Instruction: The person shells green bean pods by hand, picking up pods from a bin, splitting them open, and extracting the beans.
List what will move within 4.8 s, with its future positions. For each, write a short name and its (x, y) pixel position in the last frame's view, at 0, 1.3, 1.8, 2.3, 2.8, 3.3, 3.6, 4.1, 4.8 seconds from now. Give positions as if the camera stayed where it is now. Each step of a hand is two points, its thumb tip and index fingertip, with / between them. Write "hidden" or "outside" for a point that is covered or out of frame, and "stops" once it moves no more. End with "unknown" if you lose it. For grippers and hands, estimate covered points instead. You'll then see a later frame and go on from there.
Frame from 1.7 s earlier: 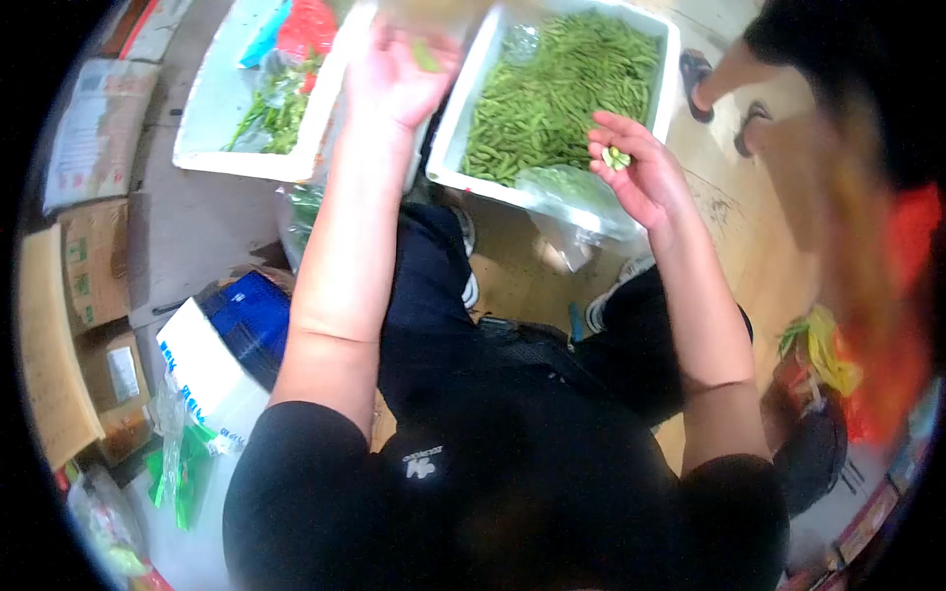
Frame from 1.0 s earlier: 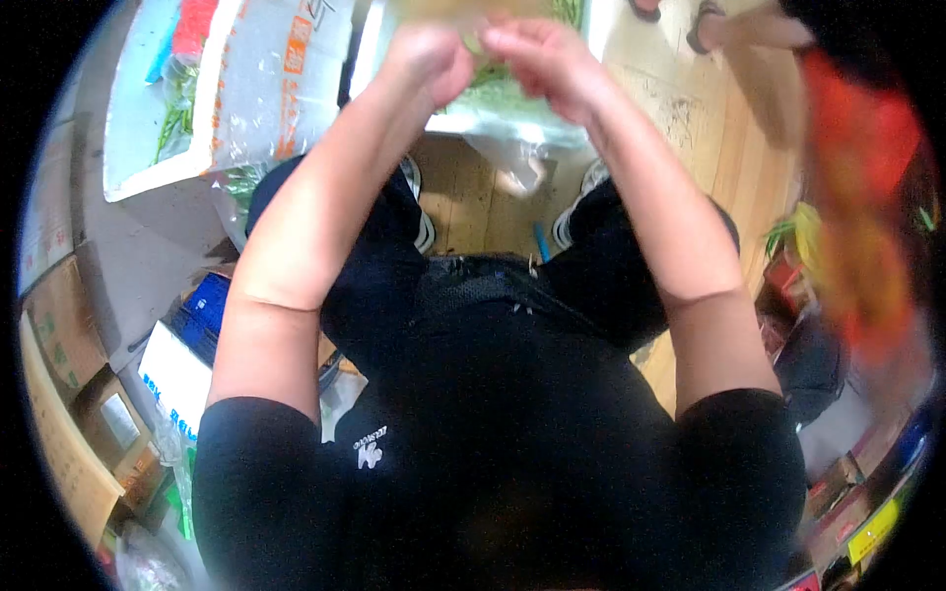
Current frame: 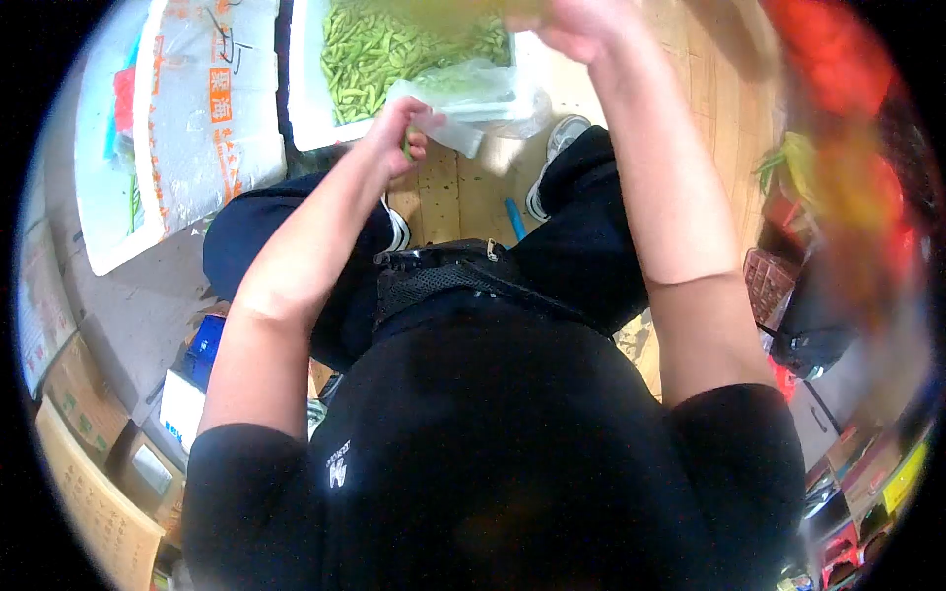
green bean pod: (406, 145) hidden (342, 53) (374, 22) (390, 47) (372, 31) (367, 29) (360, 24) (377, 34)
clear plastic bag of shelled beans: (476, 103) (461, 106) (431, 105) stops
left hand: (425, 106)/(430, 110) (421, 111)/(434, 127) (328, 14)/(344, 0) (349, 22)/(362, 9) (384, 51)/(382, 65) (361, 26)/(380, 37) (350, 24)/(373, 39) (345, 24)/(367, 29) (372, 48)/(377, 45)
right hand: outside (464, 73)/(461, 75) (387, 42)/(390, 40) (393, 28)/(394, 21) (402, 46)/(396, 33) (384, 33)/(377, 18) (376, 31)/(370, 16) (369, 28)/(363, 13) (395, 37)/(394, 24)

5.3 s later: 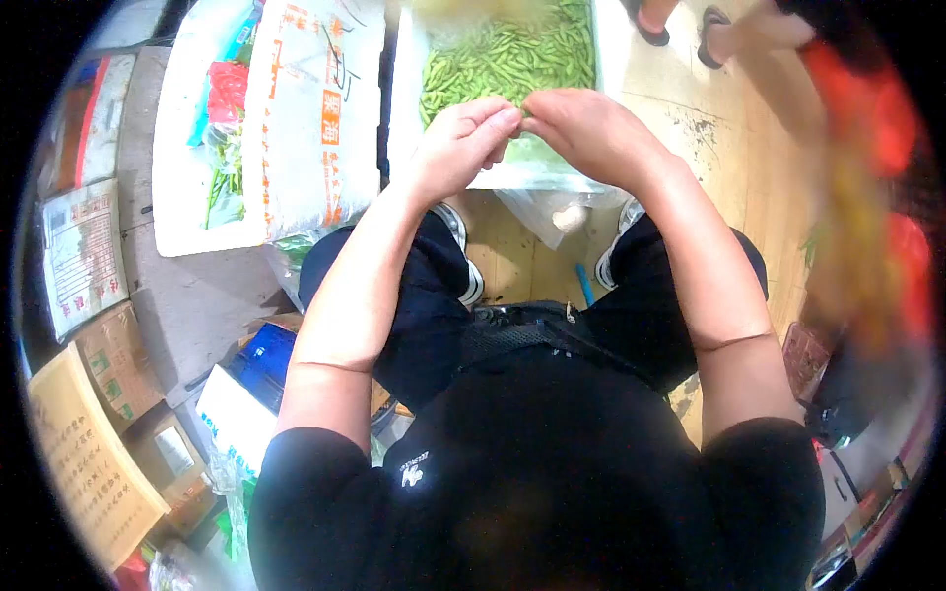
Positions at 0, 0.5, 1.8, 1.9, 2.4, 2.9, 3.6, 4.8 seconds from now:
green bean pod: (522, 114) (509, 111) (509, 84) (511, 84) (528, 82) (519, 82) (508, 82) (511, 91)
left hand: (516, 113)/(514, 138) (488, 101)/(501, 135) (489, 79)/(511, 108) (496, 81)/(516, 111) (506, 87)/(523, 104) (511, 91)/(517, 79) (486, 84)/(498, 77) (500, 96)/(509, 80)
right hand: (535, 121)/(543, 120) (522, 115)/(530, 116) (522, 87)/(510, 94) (526, 81)/(515, 97) (546, 69)/(533, 88) (528, 80)/(532, 95) (526, 83)/(516, 86) (534, 91)/(538, 88)

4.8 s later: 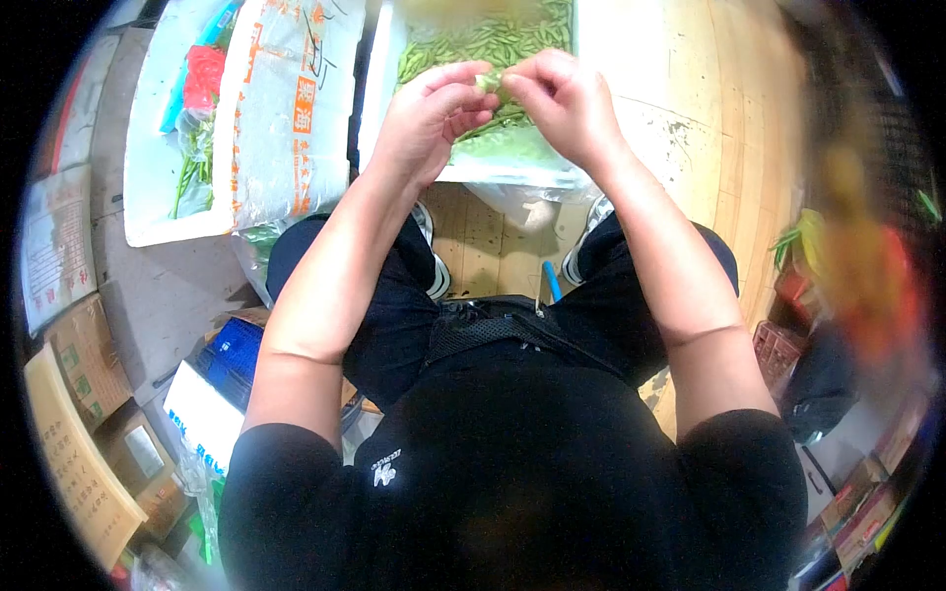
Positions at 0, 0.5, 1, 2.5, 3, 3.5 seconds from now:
green bean pod: (489, 81) (508, 72) (498, 86) (491, 84) (507, 84) (495, 82)
right hand: (512, 82)/(516, 80) (527, 61)/(524, 55) (512, 90)/(508, 88) (535, 53)/(528, 54) (516, 71)/(506, 66) (508, 76)/(499, 80)

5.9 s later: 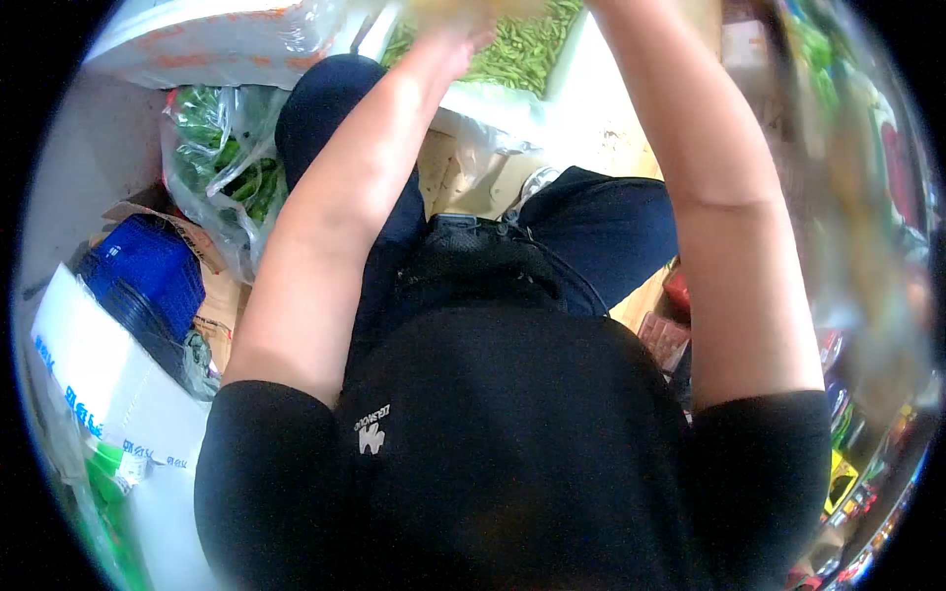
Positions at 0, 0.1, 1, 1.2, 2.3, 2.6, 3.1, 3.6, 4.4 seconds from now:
clear plastic bag of shelled beans: (495, 118) (495, 118) (517, 125) (502, 119) stops

